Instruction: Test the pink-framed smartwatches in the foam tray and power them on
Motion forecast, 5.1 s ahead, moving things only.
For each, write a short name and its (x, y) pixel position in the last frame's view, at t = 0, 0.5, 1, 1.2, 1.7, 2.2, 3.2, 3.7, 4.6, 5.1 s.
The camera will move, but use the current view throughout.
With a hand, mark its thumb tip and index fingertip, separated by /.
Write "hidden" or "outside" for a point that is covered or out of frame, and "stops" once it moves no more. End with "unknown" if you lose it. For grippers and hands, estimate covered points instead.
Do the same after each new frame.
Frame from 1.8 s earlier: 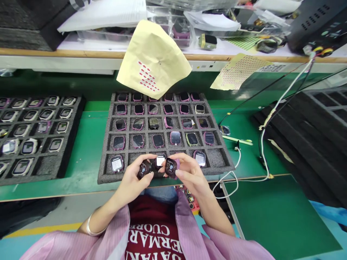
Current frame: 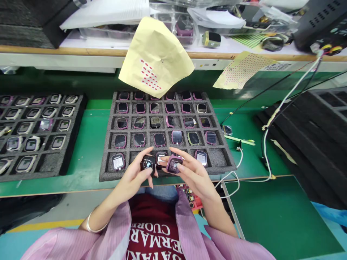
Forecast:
black smartwatch: (149, 164) (151, 166) (152, 167) (151, 166) (151, 164) (154, 155) (152, 156) (151, 158) stops
pink-framed smartwatch: (175, 165) (175, 164) (176, 165) (181, 167) (220, 159) stops
pink-framed smartwatch: (211, 137) (211, 137) (211, 137) (211, 137) (211, 137) (214, 137) (176, 142) (176, 149) (180, 153) (177, 155)
left hand: (152, 168)/(153, 147) (149, 169)/(155, 150) (151, 171)/(157, 152) (151, 171)/(157, 151) (152, 167)/(155, 150) (161, 161)/(160, 142) (162, 161)/(160, 145) (160, 161)/(159, 148) (157, 163)/(160, 151) (158, 164)/(161, 152)
right hand: (178, 166)/(172, 148) (177, 167)/(173, 146) (174, 166)/(173, 146) (176, 176)/(177, 148) (219, 168)/(215, 150) (207, 136)/(212, 136) (181, 145)/(174, 134) (180, 152)/(175, 142) (181, 158)/(175, 144) (179, 157)/(172, 146)

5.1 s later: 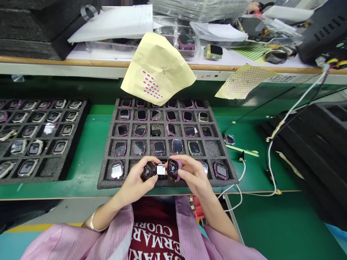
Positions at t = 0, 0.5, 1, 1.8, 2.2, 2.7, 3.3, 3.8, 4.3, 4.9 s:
pink-framed smartwatch: (174, 170) (177, 169) (171, 165) (174, 163) (176, 165) (177, 167) (185, 170) (214, 146) (214, 147) (215, 151)
green-framed smartwatch: (194, 147) (194, 147) (194, 147) (194, 147) (194, 147) (194, 147) (194, 147) (194, 147) (194, 148) (182, 160)
left hand: (156, 175)/(160, 162) (151, 173)/(153, 161) (155, 171)/(155, 151) (149, 170)/(155, 152) (150, 175)/(158, 154) (154, 173)/(158, 155) (154, 169)/(159, 157) (157, 174)/(159, 158) (160, 174)/(159, 156) (158, 173)/(156, 152)
right hand: (177, 169)/(171, 156) (183, 173)/(175, 159) (177, 162)/(168, 148) (171, 174)/(174, 146) (175, 165)/(173, 153) (184, 164)/(175, 152) (184, 180)/(184, 153) (212, 150)/(210, 138) (191, 145)/(191, 144) (186, 155)/(177, 144)

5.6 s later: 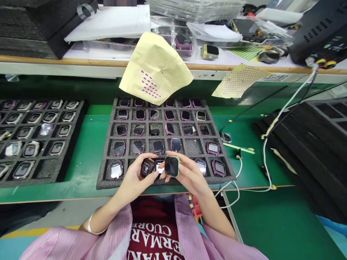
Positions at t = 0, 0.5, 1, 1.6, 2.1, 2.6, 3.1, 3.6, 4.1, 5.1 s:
left hand: (157, 170)/(155, 156) (154, 173)/(156, 161) (154, 175)/(156, 162) (154, 171)/(155, 159) (155, 172)/(155, 160) (147, 168)/(151, 150) (147, 171)/(153, 152) (154, 169)/(156, 153) (153, 173)/(153, 163) (152, 176)/(154, 165)
right hand: (177, 165)/(167, 152) (176, 166)/(167, 153) (176, 170)/(167, 156) (174, 169)/(165, 156) (175, 170)/(165, 158) (177, 168)/(171, 148) (174, 168)/(171, 148) (175, 168)/(172, 148) (173, 174)/(168, 159) (173, 175)/(168, 157)

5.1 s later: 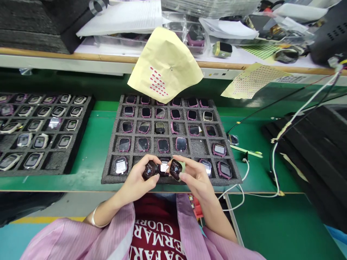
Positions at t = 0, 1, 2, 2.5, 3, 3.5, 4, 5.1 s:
left hand: (157, 174)/(159, 164) (158, 172)/(158, 163) (150, 164)/(157, 150) (153, 166)/(160, 151) (156, 171)/(158, 156) (158, 173)/(159, 159) (155, 175)/(158, 165) (155, 169)/(157, 157)
right hand: (179, 174)/(174, 157) (177, 174)/(170, 157) (179, 167)/(175, 147) (178, 166)/(174, 148) (176, 170)/(171, 151) (178, 178)/(171, 157) (178, 179)/(171, 160) (178, 174)/(172, 157)

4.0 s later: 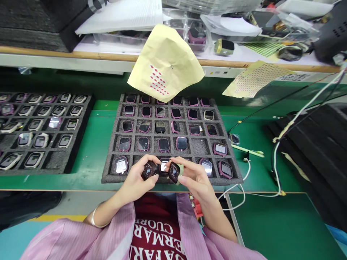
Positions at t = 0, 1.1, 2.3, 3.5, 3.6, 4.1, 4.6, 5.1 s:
black smartwatch: (150, 170) (149, 167) (154, 165) (155, 166) (155, 166) (154, 168) (144, 166) (141, 168)
green-framed smartwatch: (175, 172) (176, 169) (177, 163) (178, 167) (178, 168) (183, 169) (198, 144) (200, 145)
left hand: (156, 174)/(159, 164) (156, 169)/(157, 156) (153, 165)/(160, 151) (157, 168)/(161, 154) (158, 167)/(161, 155) (157, 167)/(161, 156) (147, 173)/(149, 155) (167, 149)/(162, 145)
right hand: (178, 179)/(171, 160) (179, 174)/(173, 156) (179, 169)/(177, 146) (186, 161)/(175, 148) (186, 161)/(176, 149) (179, 180)/(182, 150) (198, 149)/(197, 136) (178, 143)/(179, 138)

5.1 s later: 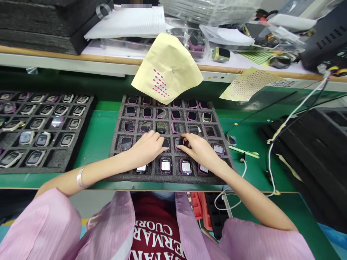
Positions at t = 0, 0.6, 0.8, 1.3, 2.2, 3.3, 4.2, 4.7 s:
pink-framed smartwatch: (181, 144) (191, 131) (189, 119) (182, 127) (183, 130) stops
pink-framed smartwatch: (164, 144) (168, 132) (166, 123) (166, 132) (165, 133) (166, 131) (168, 131) (168, 131)
left hand: (167, 148)/(163, 145) (173, 128)/(170, 128) (172, 117)/(174, 118) (170, 136)/(173, 128) (170, 137)/(173, 128) (170, 137)/(174, 127) (168, 134)/(172, 124) (168, 134)/(173, 125)
right hand: (178, 143)/(179, 138) (190, 129)/(189, 128) (187, 118)/(183, 116) (185, 129)/(176, 125) (183, 132)/(176, 125) (184, 134)/(177, 126) (185, 130)/(178, 123) (185, 132)/(178, 123)

